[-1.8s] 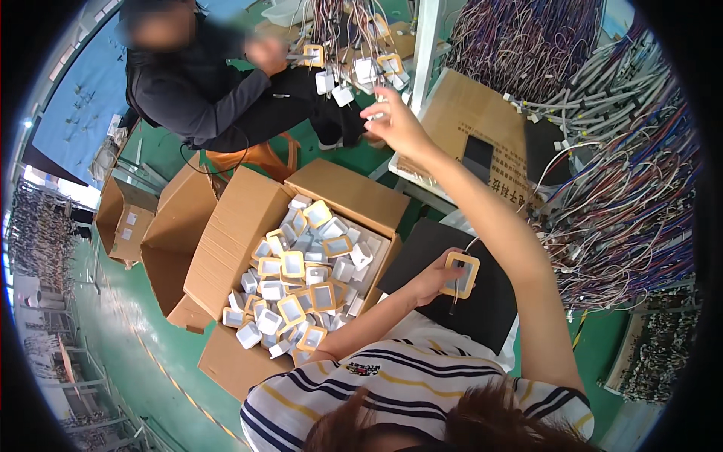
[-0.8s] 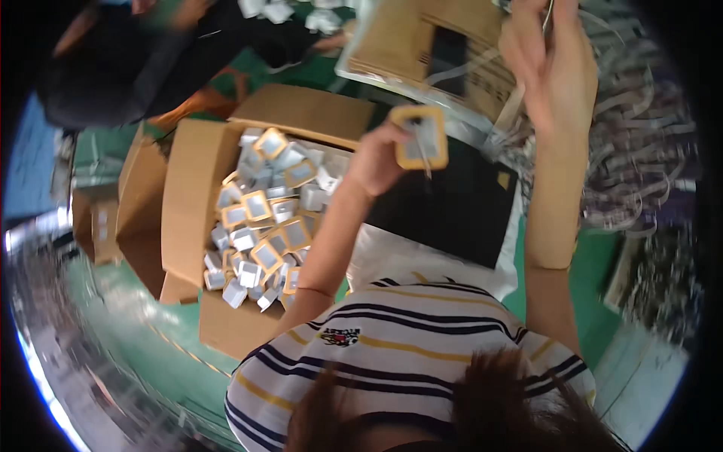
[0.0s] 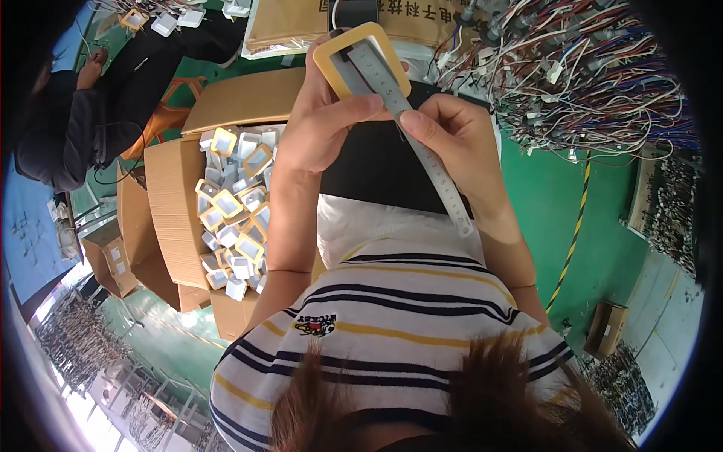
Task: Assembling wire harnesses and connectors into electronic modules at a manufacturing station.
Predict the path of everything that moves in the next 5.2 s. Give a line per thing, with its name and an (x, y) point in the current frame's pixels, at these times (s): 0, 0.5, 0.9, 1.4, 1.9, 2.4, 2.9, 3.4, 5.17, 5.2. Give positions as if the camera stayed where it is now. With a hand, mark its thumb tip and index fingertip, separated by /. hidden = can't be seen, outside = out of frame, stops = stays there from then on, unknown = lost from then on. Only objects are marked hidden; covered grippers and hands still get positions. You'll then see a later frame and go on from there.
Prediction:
steel ruler: (413, 136) (423, 134) (425, 136) (434, 138) (309, 6) (297, 2) stops
white housing with yellow rim: (361, 68) (368, 70) (369, 71) (318, 85) (261, 121) (299, 68) (319, 67) (339, 68) stops
multicolored wire harness: (337, 11) (386, 8) (420, 9) (455, 14) (435, 2) (369, 2) outside (455, 7) stops
large bundle of wire harnesses: (576, 79) (576, 79) (576, 79) (576, 79) (576, 79) (576, 79) (576, 79) (576, 79) hidden (664, 86)
left hand: (378, 101)/(358, 42) (399, 106)/(374, 33) (407, 98)/(385, 41) (327, 63)/(329, 52) (249, 87)/(262, 84) (324, 49)/(281, 25) outside (389, 120)/(407, 131) unknown
right hand: (404, 118)/(415, 134) (420, 117)/(416, 117) (420, 116)/(418, 117) (432, 111)/(425, 117) (340, 5)/outside (390, 42)/(386, 34) (473, 10)/(494, 8) (433, 134)/(417, 72) (605, 38)/(641, 45) (609, 47)/(641, 50)

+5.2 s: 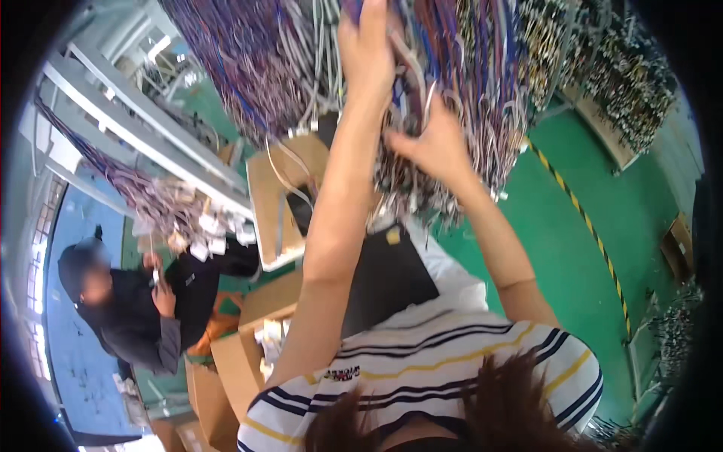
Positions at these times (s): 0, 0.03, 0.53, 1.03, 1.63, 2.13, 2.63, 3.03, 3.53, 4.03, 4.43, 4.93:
white housing with yellow rim: hidden hidden hidden hidden hidden hidden (318, 337) (324, 290) (348, 271) (359, 265) (366, 265) (377, 263)
multicolored wire harness: hidden hidden hidden hidden (439, 234) (422, 251) (439, 245) (428, 225) (421, 220) (443, 225) (441, 219) (453, 217)
large bundle of wire harnesses: (441, 90) (445, 96) (462, 127) (477, 141) (419, 166) stops
left hand: (382, 3)/(384, 6) (384, 4)/(388, 14) (449, 83)/(440, 79) (482, 189)/(449, 155) (401, 291)/(403, 293) (332, 317)/(330, 311) (324, 337)/(310, 325) (342, 292)/(314, 286) (370, 274)/(346, 262) (369, 269)/(355, 260) (378, 267)/(363, 260) (380, 270)/(370, 261)
right hand: (392, 136)/(417, 98) (399, 135)/(420, 100) (456, 156)/(467, 139) (503, 177)/(533, 150) (479, 159)/(473, 162) (384, 277)/(383, 278) (369, 265)/(362, 261) (371, 250)/(362, 242) (364, 258)/(356, 254) (369, 249)/(368, 246) (381, 253)/(378, 250) (391, 254)/(385, 250)

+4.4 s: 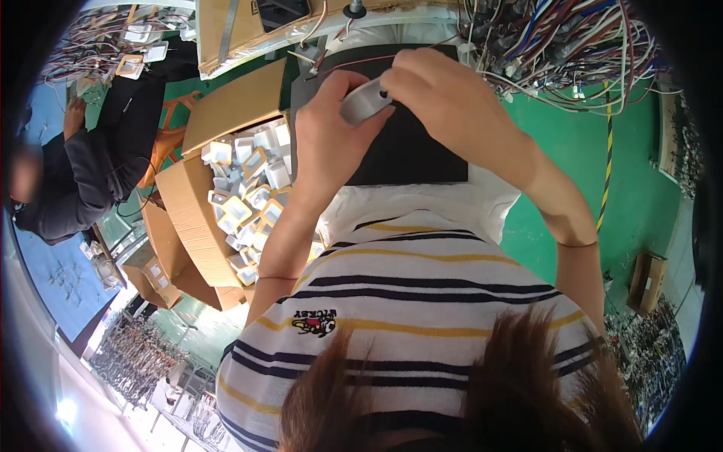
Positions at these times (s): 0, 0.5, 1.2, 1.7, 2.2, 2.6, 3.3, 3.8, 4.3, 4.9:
white housing with yellow rim: (367, 99) (387, 100) (369, 100) (368, 111) (415, 128) (513, 144) (478, 142) hidden hidden hidden
multicolored wire harness: (537, 102) (554, 113) (540, 117) (547, 127) (542, 148) (550, 137) (563, 133) (558, 125) (556, 136) (584, 119)
left hand: (386, 108)/(364, 89) (388, 112)/(376, 94) (389, 110)/(365, 97) (382, 121)/(366, 102) (400, 139)/(407, 122) (416, 127)/(412, 114) (395, 107)/(399, 107) (334, 79)/(419, 91) (378, 103)/(438, 105) (388, 128)/(440, 111)
right hand: (402, 93)/(399, 86) (417, 98)/(412, 89) (400, 107)/(393, 96) (398, 100)/(394, 89) (417, 140)/(410, 101) (433, 139)/(430, 107) (445, 106)/(448, 104) (437, 118)/(439, 117) (430, 109)/(438, 110) (464, 110)/(466, 103)

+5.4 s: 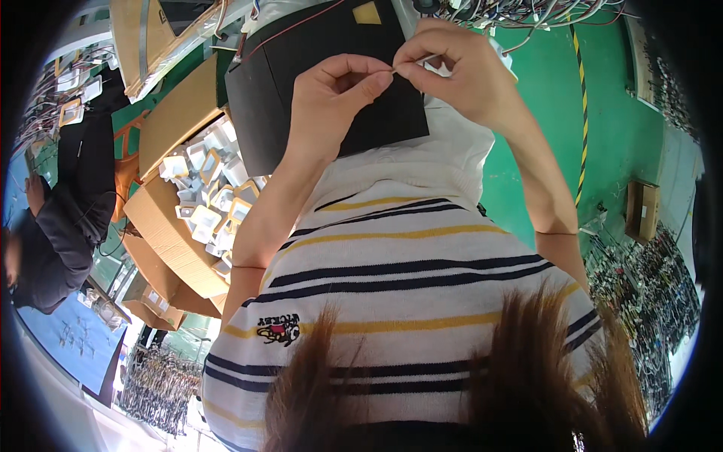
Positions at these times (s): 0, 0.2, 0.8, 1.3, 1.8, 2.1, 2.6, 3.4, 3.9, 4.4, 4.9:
white housing with yellow rim: (504, 62) (477, 43) (457, 26) (458, 31) (458, 31) (459, 31) (466, 35) (464, 26) (448, 45) (420, 80) (398, 42)
multicolored wire harness: (522, 45) (426, 38) (398, 9) (391, 9) (398, 11) (396, 10) (413, 24) (396, 27) (378, 50) (340, 113) (399, 49)
black foam strip: hidden hidden hidden (390, 54) (388, 55) (388, 54) (398, 71) (400, 49) (407, 57) (381, 73) (365, 68)
left hand: (387, 80)/(387, 70) (373, 64)/(375, 58) (338, 30)/(346, 25) (335, 25)/(345, 22) (342, 29)/(350, 27) (345, 27)/(353, 24) (375, 31)/(378, 33) (376, 39)/(378, 39) (359, 54)/(364, 55) (361, 75)/(371, 77) (352, 81)/(354, 83)
right hand: (407, 73)/(403, 67) (398, 81)/(390, 67) (382, 29)/(383, 19) (394, 50)/(390, 39) (402, 65)/(391, 53) (397, 59)/(390, 49) (412, 72)/(405, 67) (407, 54)/(411, 40) (417, 43)/(418, 25) (388, 56)/(405, 44) (350, 37)/outside

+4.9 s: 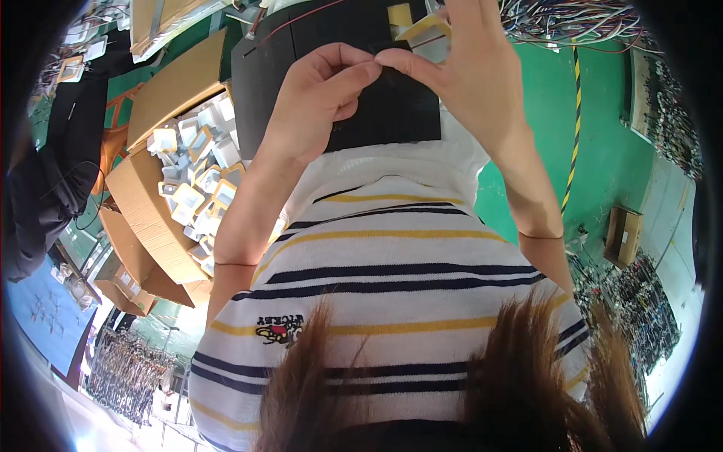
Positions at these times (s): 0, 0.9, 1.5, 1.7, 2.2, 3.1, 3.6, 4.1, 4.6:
white housing with yellow rim: (427, 34) (421, 59) (417, 74) (382, 89) (331, 139) (367, 223) (348, 206) (303, 31) (262, 19)
multicolored wire harness: (427, 41) (405, 60) (289, 130) (421, 52) (407, 45) (483, 141) (441, 85) outside (278, 32)
black foam strip: (391, 52) (368, 58) (320, 124) hidden hidden hidden hidden hidden (239, 7)
left hand: (372, 65)/(372, 69) (356, 70)/(351, 50) (257, 27)/(343, 41) (348, 54)/(389, 71) (353, 151)/(362, 122) (381, 223)/(392, 175) (363, 206)/(382, 165) (277, 31)/outside (228, 13)/outside
right hand: (386, 19)/outside (378, 69)/(381, 40) (352, 110)/(346, 101) (320, 161)/(294, 154) (462, 2)/(452, 5) (369, 169)/(367, 165) (356, 149)/(360, 161) (328, 39)/(326, 23) (329, 71)/(340, 57)

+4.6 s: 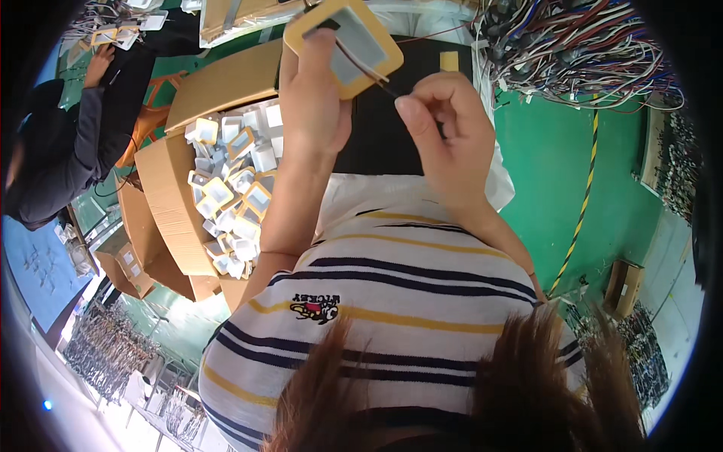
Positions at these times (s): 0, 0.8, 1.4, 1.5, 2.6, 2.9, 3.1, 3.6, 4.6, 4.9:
white housing with yellow rim: (343, 45) (318, 34) (366, 44) (366, 44) (369, 65) (327, 91) (213, 124) (106, 161) hidden hidden
multicolored wire harness: (359, 62) (335, 41) (358, 56) (358, 55) outside outside outside (152, 53) hidden hidden
left hand: (318, 32)/(327, 16) outside (327, 11)/(350, 6) (328, 10)/(350, 5) (366, 45)/(365, 23) (324, 76)/(324, 54) (201, 118)/(196, 104) (92, 168)/(95, 166) unknown
right hand: (398, 108)/(409, 98) (409, 72)/(374, 70) (380, 90)/(357, 80) (381, 90)/(358, 80) (382, 118)/(369, 118) (391, 117)/(383, 104) (453, 85)/(459, 60) unknown

